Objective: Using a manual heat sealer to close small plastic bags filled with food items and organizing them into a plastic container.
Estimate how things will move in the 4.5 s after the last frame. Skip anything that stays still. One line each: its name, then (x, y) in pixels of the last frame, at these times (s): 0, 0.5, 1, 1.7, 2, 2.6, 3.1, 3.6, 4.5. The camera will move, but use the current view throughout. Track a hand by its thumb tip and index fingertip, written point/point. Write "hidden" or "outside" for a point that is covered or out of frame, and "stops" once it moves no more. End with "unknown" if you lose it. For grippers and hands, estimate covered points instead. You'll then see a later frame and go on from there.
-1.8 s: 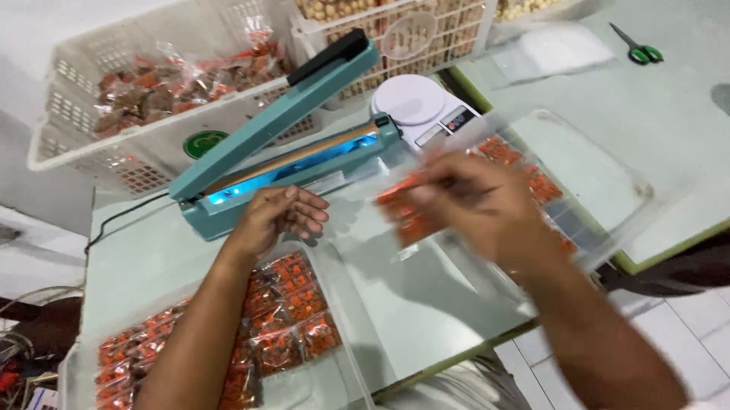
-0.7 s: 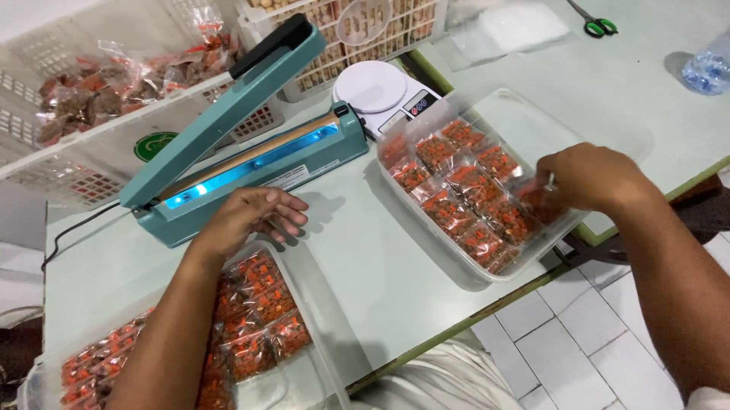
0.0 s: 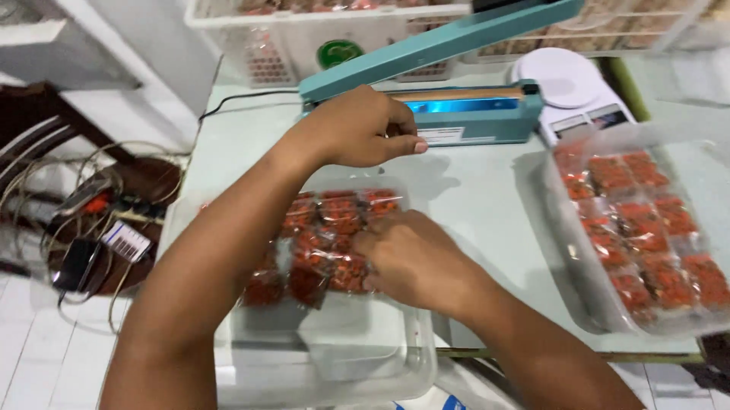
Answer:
small clear packet of orange-brown snacks: hidden (222, 271) (222, 271) (256, 260) (320, 220) (476, 123) (494, 102) (501, 121) (515, 95)
left hand: (421, 142)/(412, 145) (275, 246)/(260, 236) (282, 204)/(279, 199) (254, 267)/(250, 249) (267, 271)/(260, 253) (478, 145)/(476, 121) (491, 143)/(482, 64) (501, 108)/(489, 118) (496, 128)/(488, 107)
right hand: (368, 281)/(361, 248) (342, 245)/(346, 228) (366, 178)/(370, 170) (439, 158)/(439, 146) (440, 162)/(440, 147) (490, 135)/(476, 133) (495, 126)/(493, 119) (507, 117)/(503, 116) (483, 135)/(501, 119)

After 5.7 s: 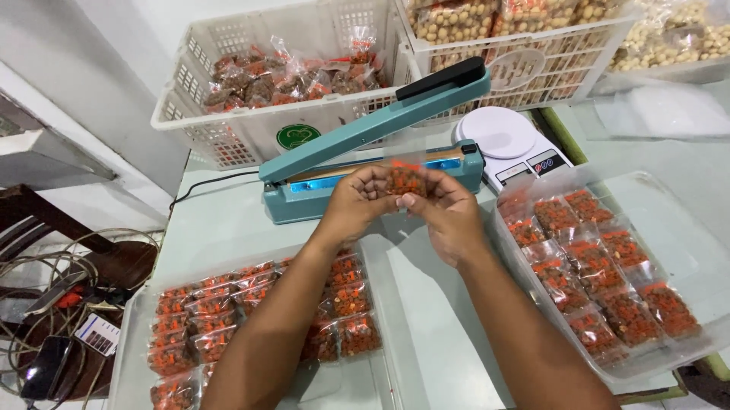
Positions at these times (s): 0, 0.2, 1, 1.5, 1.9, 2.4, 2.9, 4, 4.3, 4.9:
small clear packet of orange-brown snacks: (406, 177) (400, 180) (395, 180) (390, 180) (395, 182) (396, 179) (395, 180) (403, 178) (409, 181) (408, 181)
left hand: (406, 199)/(399, 174) (405, 199)/(399, 178) (411, 195)/(399, 176) (409, 193)/(401, 175) (408, 190)/(399, 175) (400, 185)/(396, 176) (403, 193)/(395, 178) (409, 194)/(399, 166) (405, 199)/(397, 173) (404, 193)/(398, 180)
right hand: (404, 197)/(412, 173) (402, 196)/(410, 178) (399, 201)/(408, 185) (400, 200)/(406, 202) (403, 199)/(412, 202) (405, 193)/(408, 197) (409, 192)/(409, 195) (414, 191)/(414, 184) stops

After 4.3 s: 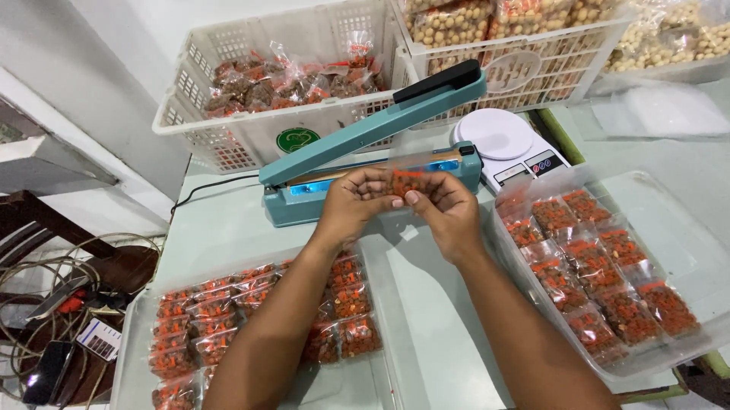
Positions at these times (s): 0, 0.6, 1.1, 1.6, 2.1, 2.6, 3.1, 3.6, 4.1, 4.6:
small clear packet of orange-brown snacks: (408, 182) (408, 182) (403, 183) (400, 198) (401, 194) (403, 195) (397, 192) (388, 185) (382, 188) (369, 196)
left hand: (405, 200)/(397, 174) (403, 194)/(398, 181) (399, 194)/(391, 186) (403, 194)/(398, 185) (391, 173)/(393, 178) (400, 178)/(397, 176) (378, 175)/(380, 180) (377, 176)/(377, 183) (386, 197)/(370, 209) (378, 190)/(373, 204)
right hand: (411, 195)/(415, 184) (410, 193)/(413, 184) (407, 192)/(412, 185) (412, 190)/(415, 181) (419, 185)/(418, 184) (419, 180)/(414, 184) (413, 178)/(411, 177) (403, 165)/(402, 167) (417, 162)/(417, 155) (380, 187)/(360, 168)

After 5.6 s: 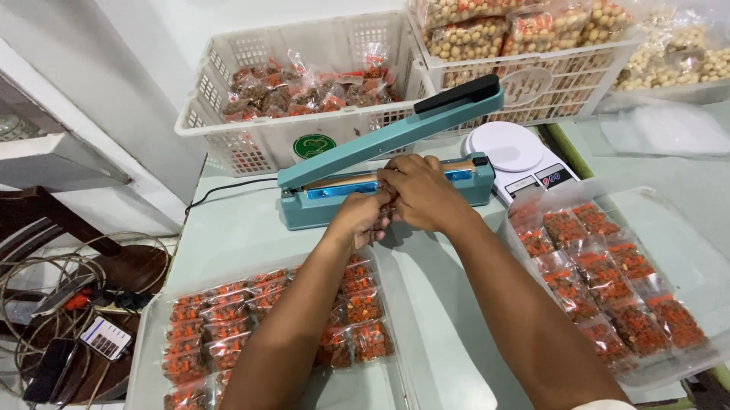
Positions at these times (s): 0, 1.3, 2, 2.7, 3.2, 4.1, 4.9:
teal heat sealer with black handle: (388, 150) (379, 174) stops
left hand: (391, 194)/(392, 210) (395, 185)/(394, 203) (395, 186)/(394, 204) (402, 195)/(387, 219) (381, 191)/(376, 151) (408, 204)/(381, 149) (407, 206)/(380, 148)
right hand: (405, 197)/(380, 178) (419, 135)/(430, 114) (420, 146)/(433, 126) (419, 148)/(432, 126) (403, 159)/(431, 121) (401, 166)/(430, 120) (401, 165)/(431, 122)

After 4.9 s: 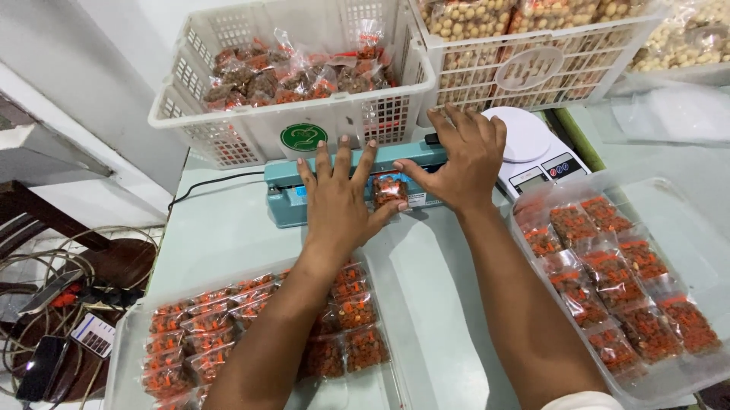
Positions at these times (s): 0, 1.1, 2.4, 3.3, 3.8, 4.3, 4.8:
teal heat sealer with black handle: (375, 171) (375, 171) (377, 171) (378, 170) (380, 161) (379, 148) (380, 147)
left hand: (402, 205)/(372, 142) (402, 210)/(373, 143) (396, 223)/(372, 142) (384, 218)/(367, 142) (388, 213)/(364, 130) stops
right hand: (395, 160)/(429, 112) (396, 159)/(430, 113) (396, 161)/(431, 117) (400, 159)/(431, 119) (398, 124)/(426, 79) (433, 115)/(454, 98) (390, 173)/(396, 191)

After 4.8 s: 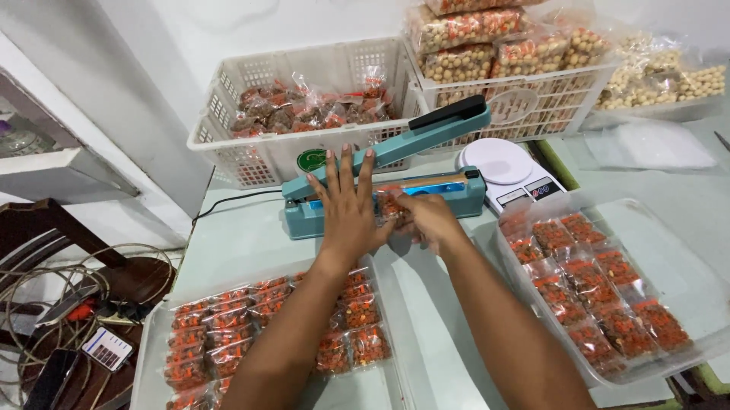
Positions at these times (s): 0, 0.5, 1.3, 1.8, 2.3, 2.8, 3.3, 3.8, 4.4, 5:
small clear packet of orange-brown snacks: (391, 203) (391, 198) (426, 194) (439, 189) (420, 199) (411, 219) (409, 223) (407, 222) (405, 223) (407, 230)
left hand: (394, 220)/(371, 151) (398, 221)/(366, 151) (414, 203)/(379, 148) (434, 198)/(417, 147) (414, 220)/(406, 203) (396, 220)/(396, 213) (405, 219)/(401, 207) (399, 217)/(398, 207) (404, 221)/(401, 225) (406, 222)/(401, 231)
right hand: (392, 189)/(398, 207) (396, 186)/(394, 192) (436, 199)/(434, 200) (443, 199)/(443, 195) (422, 213)/(426, 210) (415, 221)/(417, 218) (405, 230)/(404, 222) (412, 218)/(412, 219) (409, 217)/(410, 222) (411, 218)/(414, 227)

